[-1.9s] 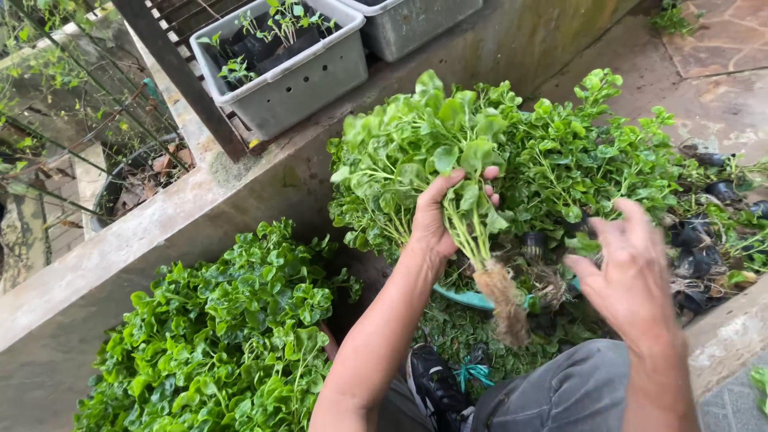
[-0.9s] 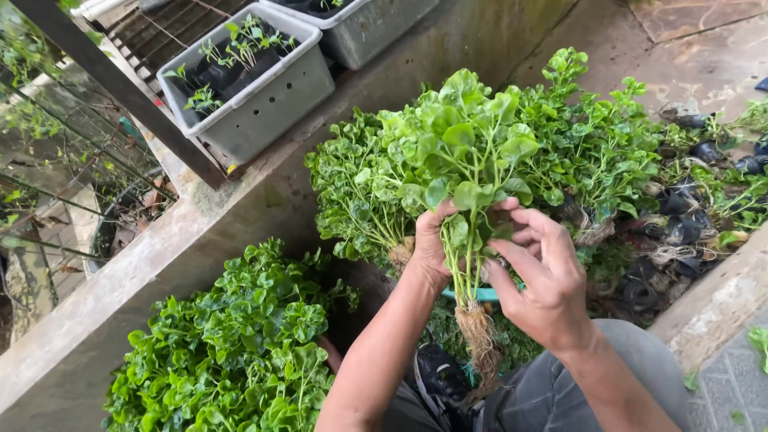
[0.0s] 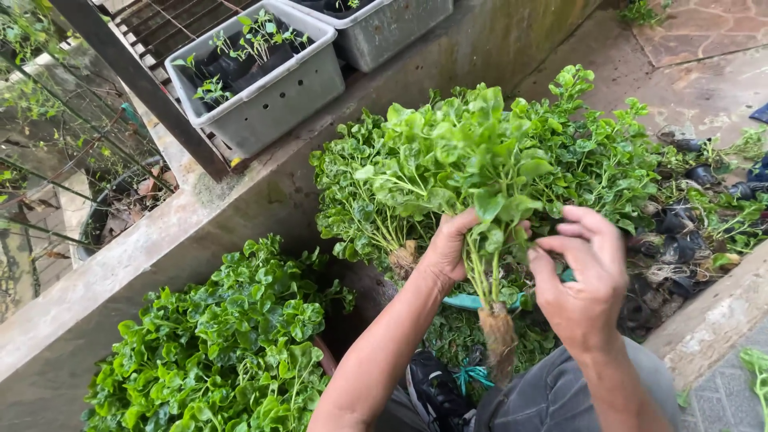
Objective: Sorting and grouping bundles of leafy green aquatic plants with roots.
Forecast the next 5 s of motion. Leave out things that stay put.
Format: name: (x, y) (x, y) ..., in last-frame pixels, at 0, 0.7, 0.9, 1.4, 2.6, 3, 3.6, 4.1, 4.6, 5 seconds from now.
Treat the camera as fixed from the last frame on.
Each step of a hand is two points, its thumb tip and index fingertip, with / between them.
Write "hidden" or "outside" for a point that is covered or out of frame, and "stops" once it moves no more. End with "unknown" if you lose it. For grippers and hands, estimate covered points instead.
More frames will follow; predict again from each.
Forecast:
leafy green bunch with long brown roots: (474, 186) (468, 186) (486, 190) (477, 187) (458, 156) (469, 147) (525, 153) (532, 132) (543, 144) (475, 130)
left hand: (487, 208)/(517, 204) (471, 201)/(512, 193) (489, 210)/(531, 205) (488, 209)/(513, 206) (476, 194)/(484, 192) (477, 186)/(491, 189) (542, 170)/(552, 182) (516, 152)/(528, 159) (531, 159)/(539, 169) (490, 144)/(498, 153)
right hand: (523, 254)/(532, 240) (538, 254)/(554, 223) (517, 259)/(531, 235) (544, 250)/(545, 242) (499, 264)/(501, 245) (500, 258)/(492, 268) (548, 259)/(540, 273) (678, 237)/(705, 229) (544, 236)/(535, 235) (518, 307)/(507, 303)

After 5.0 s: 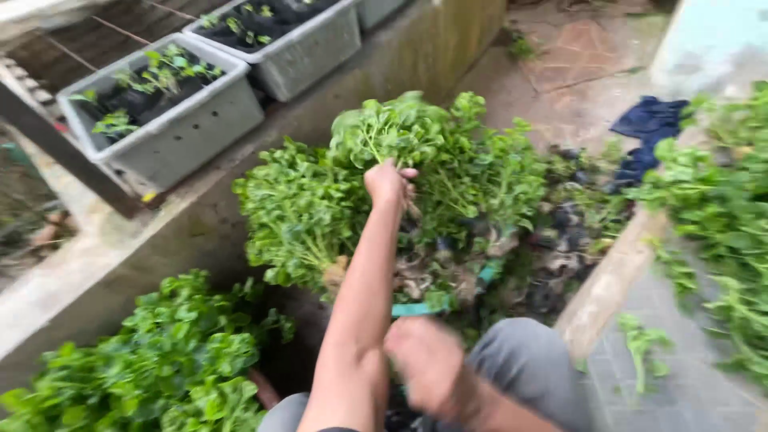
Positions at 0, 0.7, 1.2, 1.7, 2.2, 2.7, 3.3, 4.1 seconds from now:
leafy green bunch with long brown roots: (390, 142) (414, 144) (421, 148) (451, 115) (431, 162) (459, 125) (475, 150) (479, 141)
leafy green bunch with short tan roots: (298, 218) (298, 218) (298, 218) (298, 218) (298, 218) (316, 189) (321, 194) (322, 182)
left hand: (405, 153)/(413, 160) (422, 170)/(436, 177) (434, 172)/(441, 182) (445, 158)/(453, 171) (431, 250)/(424, 245) (351, 238)/(333, 252) (324, 237)/(321, 243) (339, 207)/(337, 208)
right hand: (434, 294)/(425, 292) (433, 249)/(441, 243) (444, 249)/(447, 242) (524, 253)/(537, 239) (436, 222)/(433, 224) (451, 191)/(452, 199) (466, 201)/(460, 205) (471, 191)/(466, 194)

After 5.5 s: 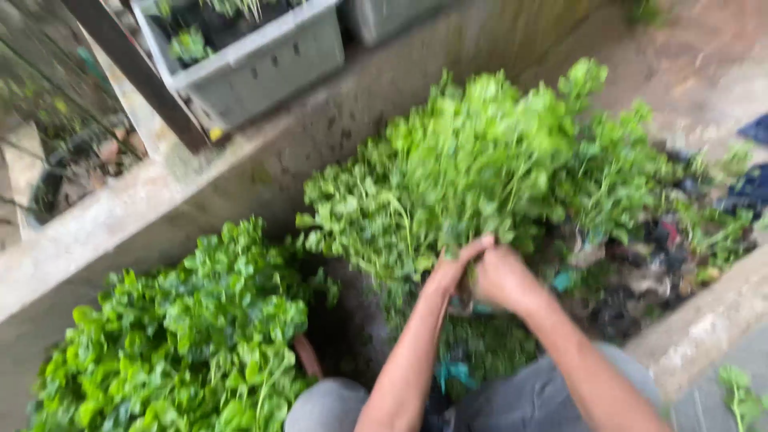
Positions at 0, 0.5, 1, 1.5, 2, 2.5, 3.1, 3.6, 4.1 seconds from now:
leafy green bunch with long brown roots: (486, 162) (495, 138) (566, 235) (508, 253) (87, 154) (73, 141) (273, 115) (179, 107) (134, 161)
leafy plant in black net pot: hidden hidden hidden hidden (372, 204) (423, 174) (533, 116) (385, 159) (497, 58)
left hand: (486, 241)/(487, 241) (495, 212)/(495, 216) (508, 262)/(505, 237) (482, 253)/(481, 232) (269, 190)/(278, 184) (253, 204)/(258, 198) (354, 199)/(364, 190) (331, 208)/(340, 203) (281, 228)/(284, 218)
right hand: (479, 264)/(483, 266) (498, 264)/(498, 238) (610, 210)/(608, 187) (628, 176)/(615, 171) (405, 278)/(418, 239) (486, 209)/(490, 184) (550, 181)/(531, 175) (429, 201)/(426, 192) (553, 98)/(538, 103)

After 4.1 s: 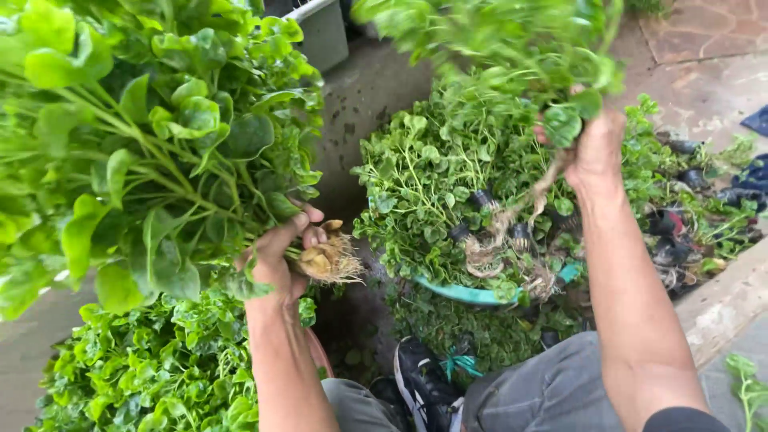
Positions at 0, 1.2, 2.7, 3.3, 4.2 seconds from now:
leafy green bunch with long brown roots: (162, 150) (247, 129) (419, 179) (427, 185) (420, 169)
leafy plant in black net pot: (516, 54) (493, 113) (635, 174) (620, 136) (601, 226)
left hand: (300, 219)/(303, 210) (334, 206)/(329, 191) (432, 216)/(430, 196) (442, 254)/(447, 253) (435, 224)/(438, 223)
right hand: (571, 95)/(555, 99) (524, 162)/(520, 168) (525, 194)/(533, 181) (574, 182)/(601, 173) (466, 285)/(464, 289)

